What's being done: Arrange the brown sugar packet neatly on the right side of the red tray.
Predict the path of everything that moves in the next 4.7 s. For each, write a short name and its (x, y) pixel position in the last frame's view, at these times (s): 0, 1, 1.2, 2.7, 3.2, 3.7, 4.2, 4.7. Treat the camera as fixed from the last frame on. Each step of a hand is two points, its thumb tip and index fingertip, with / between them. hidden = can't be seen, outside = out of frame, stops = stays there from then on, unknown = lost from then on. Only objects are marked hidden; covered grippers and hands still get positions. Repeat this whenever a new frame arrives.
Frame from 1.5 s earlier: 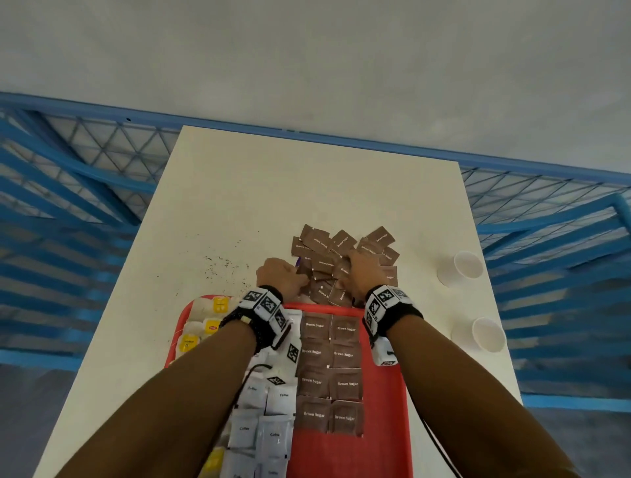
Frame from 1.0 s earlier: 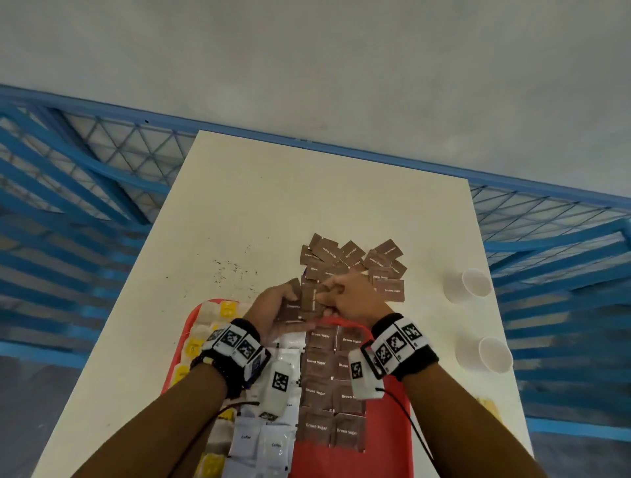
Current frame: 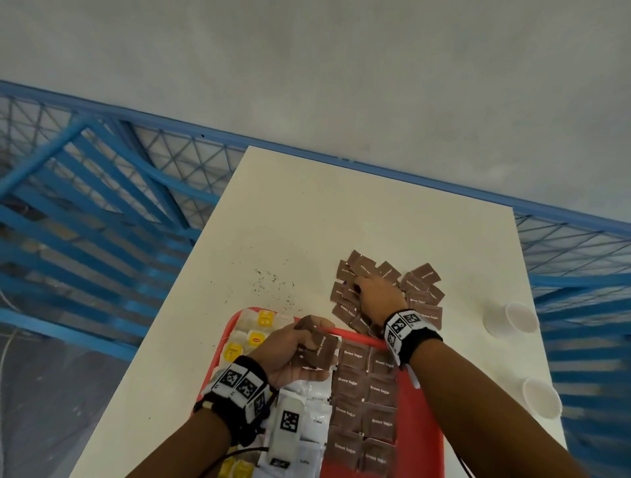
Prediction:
small stack of brown sugar packets: (317, 347) (308, 336) (334, 339) (335, 435) (278, 459) (268, 460) (280, 452) (315, 461)
brown sugar packet: hidden hidden hidden (365, 424) outside outside stops
left hand: (315, 351)/(335, 333) (321, 329)/(321, 321) (337, 306)/(343, 309) (365, 444)/(372, 422) (308, 461)/(293, 465) (300, 465)/(288, 457) (289, 453)/(304, 439) (346, 464)/(341, 457)
right hand: (364, 289)/(360, 288) (385, 285)/(382, 278) (376, 313)/(367, 305) (383, 433)/(379, 437) outside outside outside outside

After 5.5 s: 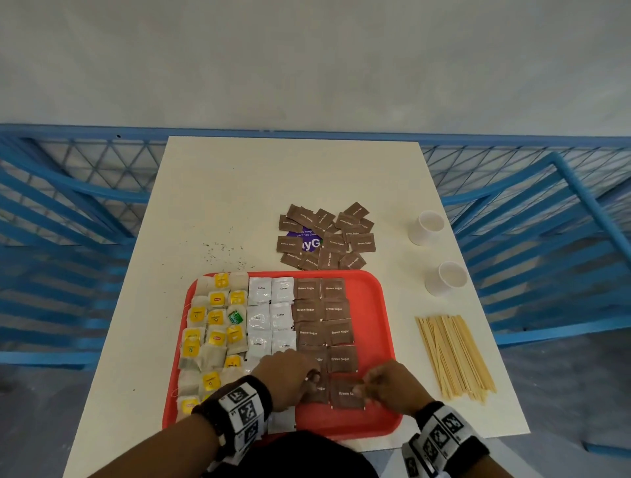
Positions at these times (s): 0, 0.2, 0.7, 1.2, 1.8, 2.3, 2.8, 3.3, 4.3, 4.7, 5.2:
small stack of brown sugar packets: (311, 377) (307, 370) (299, 349) (289, 325) (279, 324) (280, 348) (250, 379) (255, 377) (271, 362) (277, 348) (286, 344)
brown sugar packet: hidden hidden hidden (298, 335) (309, 321) (309, 343) (315, 412) stops
brown sugar packet: hidden hidden hidden hidden hidden hidden hidden hidden (290, 373) (310, 343) (322, 348)
left hand: (316, 385)/(310, 382) (317, 399)/(315, 376) (328, 398)/(318, 382) (300, 307)/(320, 309) (303, 315)/(308, 316) (302, 346)/(299, 348) (269, 369)/(259, 374) (275, 369)/(267, 373) (284, 368)/(292, 356) (302, 338)/(292, 347) (315, 328)/(313, 347)
right hand: (353, 389)/(367, 401) (352, 385)/(368, 398) (349, 378)/(365, 387) (305, 329)/(322, 338) (318, 305)/(319, 314) (316, 340)/(315, 336) (331, 393)/(323, 399) (335, 379)/(332, 375) (312, 373)/(319, 366) (321, 341)/(325, 356) (338, 341)/(339, 340)

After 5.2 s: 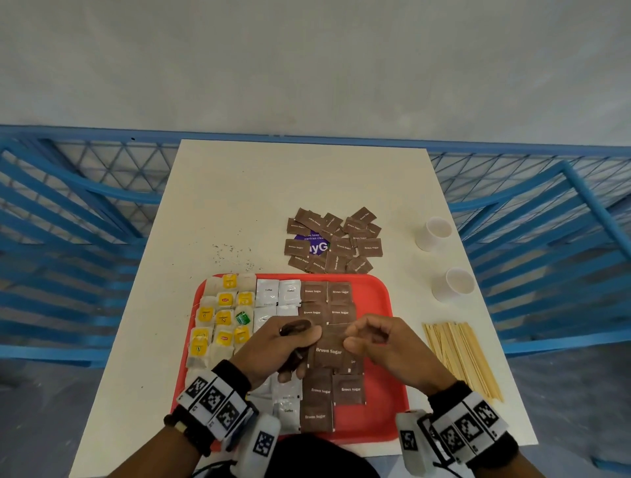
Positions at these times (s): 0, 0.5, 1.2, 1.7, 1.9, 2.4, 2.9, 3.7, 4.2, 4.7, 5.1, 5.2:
small stack of brown sugar packets: (294, 345) (298, 382) (301, 385) (293, 340) (287, 328) hidden hidden hidden hidden hidden hidden hidden
brown sugar packet: (329, 350) (352, 411) (351, 417) stops
brown sugar packet: hidden hidden hidden (312, 348) (313, 344) (310, 342) (315, 288) stops
brown sugar packet: hidden hidden hidden hidden hidden (277, 334) (254, 336) (285, 331) (303, 347) (311, 325) (307, 322) (314, 321)
left hand: (323, 330)/(320, 349) (314, 386)/(306, 395) (308, 384)/(324, 378) (312, 327)/(320, 328) (310, 324)/(318, 327) (301, 338)/(303, 331) (271, 333)/(276, 346) (306, 347)/(307, 341) (320, 365)/(320, 362) (307, 361)/(309, 343) (295, 313)/(295, 323) (301, 319)/(302, 327)
right hand: (345, 343)/(346, 342) (368, 391)/(355, 403) (349, 379)/(352, 387) (327, 337)/(326, 345) (327, 341)/(327, 338) (311, 340)/(315, 339) (321, 284)/(325, 290) (297, 319)/(299, 315) (294, 321)/(300, 330) (313, 315)/(316, 325) (309, 326)/(317, 337) (319, 318)/(319, 324)

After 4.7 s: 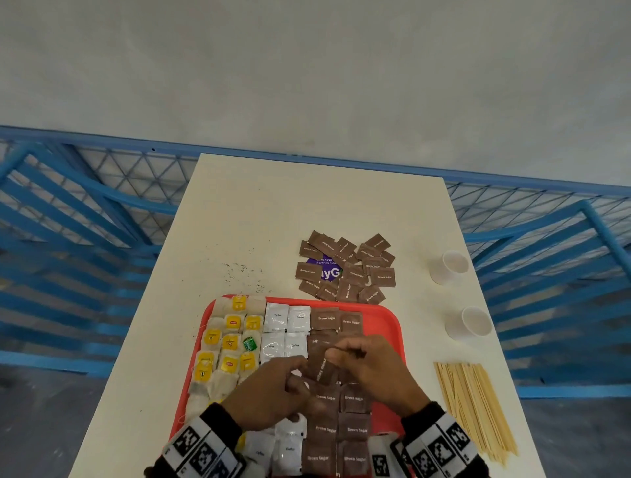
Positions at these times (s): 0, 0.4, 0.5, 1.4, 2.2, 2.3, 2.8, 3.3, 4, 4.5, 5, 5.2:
brown sugar packet: (322, 362) (319, 358) (326, 357) (351, 323) stops
handful of brown sugar packets: hidden hidden hidden hidden hidden hidden hidden hidden (305, 266) (283, 277) (274, 275) (273, 271)
left hand: (318, 402)/(320, 382) (307, 348)/(307, 358) (313, 354)/(314, 363) (330, 321)/(339, 317) (343, 281)/(332, 282) (353, 283)/(334, 277) (346, 271)/(339, 268) (306, 273)/(306, 264) (315, 245)/(323, 256) (290, 275)/(297, 270) (289, 275)/(285, 276) (289, 272)/(283, 274)
right hand: (326, 352)/(329, 363) (322, 364)/(329, 377) (332, 355)/(331, 360) (356, 320)/(366, 327) (371, 291)/(376, 291) (377, 287)/(382, 287) (372, 273)/(368, 276) (353, 289)/(353, 268) (334, 256)/(336, 253) (333, 301)/(332, 276) (320, 286)/(329, 274) (314, 297)/(321, 278)

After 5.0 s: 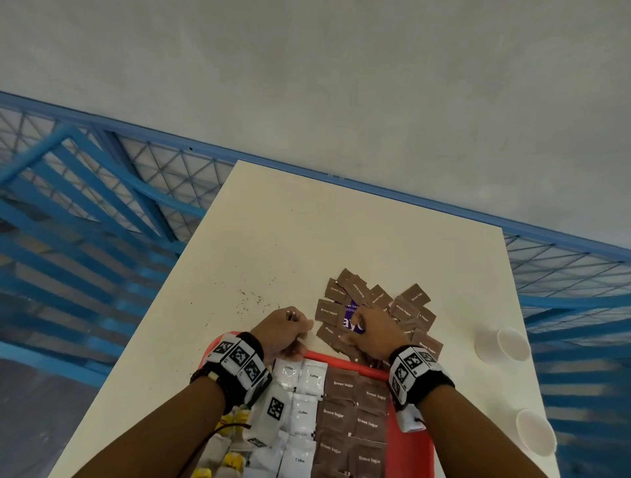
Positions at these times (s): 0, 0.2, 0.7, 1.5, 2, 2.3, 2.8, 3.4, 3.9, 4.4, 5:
handful of brown sugar packets: (293, 320) (293, 315) (299, 321) (315, 414) (297, 457) (278, 453) (274, 462) (289, 444) (296, 461) (299, 442) (304, 443)
brown sugar packet: hidden hidden (344, 325) (353, 409) (339, 460) (341, 427) (338, 419) stops
brown sugar packet: hidden hidden hidden hidden hidden hidden hidden (306, 443) outside (371, 448) (371, 425)
left hand: (310, 323)/(305, 325) (310, 319)/(304, 322) (327, 307)/(315, 322) (355, 406)/(339, 419) (330, 449)/(319, 465) (309, 440)/(303, 462) (303, 435)/(300, 457) (301, 430)/(310, 424) (335, 449)/(320, 467) (332, 441)/(322, 461) (344, 432)/(352, 411)
right hand: (343, 340)/(355, 327) (333, 352)/(345, 330) (355, 337)/(370, 351) (357, 415)/(371, 432) (348, 464)/(351, 470) (352, 431)/(354, 443) (355, 415)/(366, 435) (317, 433)/(326, 445) (351, 460)/(346, 466) (383, 445)/(382, 456) (380, 425)/(385, 437)

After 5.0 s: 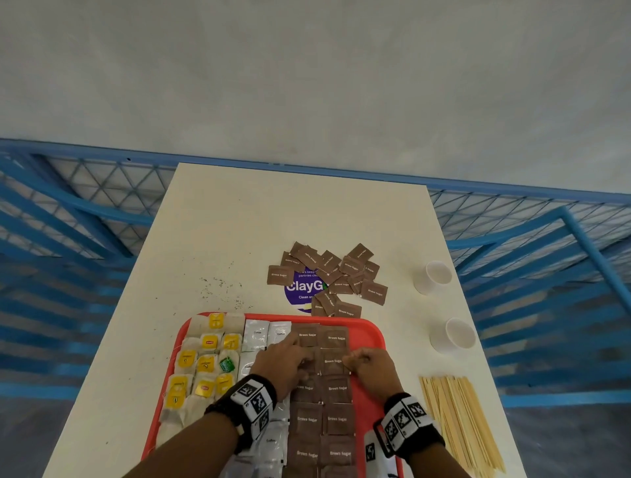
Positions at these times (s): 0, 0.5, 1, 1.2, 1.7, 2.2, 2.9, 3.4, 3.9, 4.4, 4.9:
handful of brown sugar packets: (273, 378) (276, 376) (272, 391) (270, 379) (248, 381) (242, 410) hidden hidden hidden hidden hidden
brown sugar packet: hidden (289, 384) (311, 402) (308, 390) (321, 371) (306, 392) hidden hidden (309, 393) (309, 393) hidden
brown sugar packet: hidden hidden hidden hidden hidden hidden (300, 403) (329, 362) (340, 390) (339, 393) hidden
brown sugar packet: hidden hidden hidden hidden hidden hidden (275, 378) (284, 359) (274, 391) (288, 394) (307, 399)
left hand: (311, 370)/(316, 354) (296, 372)/(311, 358) (306, 391)/(305, 397) (301, 365)/(301, 381) (278, 364)/(279, 374) (254, 377)/(267, 387) (300, 390)/(301, 387) (313, 360)/(311, 364) (283, 369)/(293, 392) (280, 370)/(304, 376) (297, 384)/(300, 388)
right hand: (343, 361)/(348, 368) (318, 363)/(320, 371) (318, 371)/(316, 390) (312, 377)/(315, 391) (326, 367)/(331, 380) (319, 383)/(328, 393) (308, 386)/(311, 395) (338, 360)/(337, 372) (354, 389)/(356, 401) (345, 373)/(358, 400) (317, 399)/(320, 411)

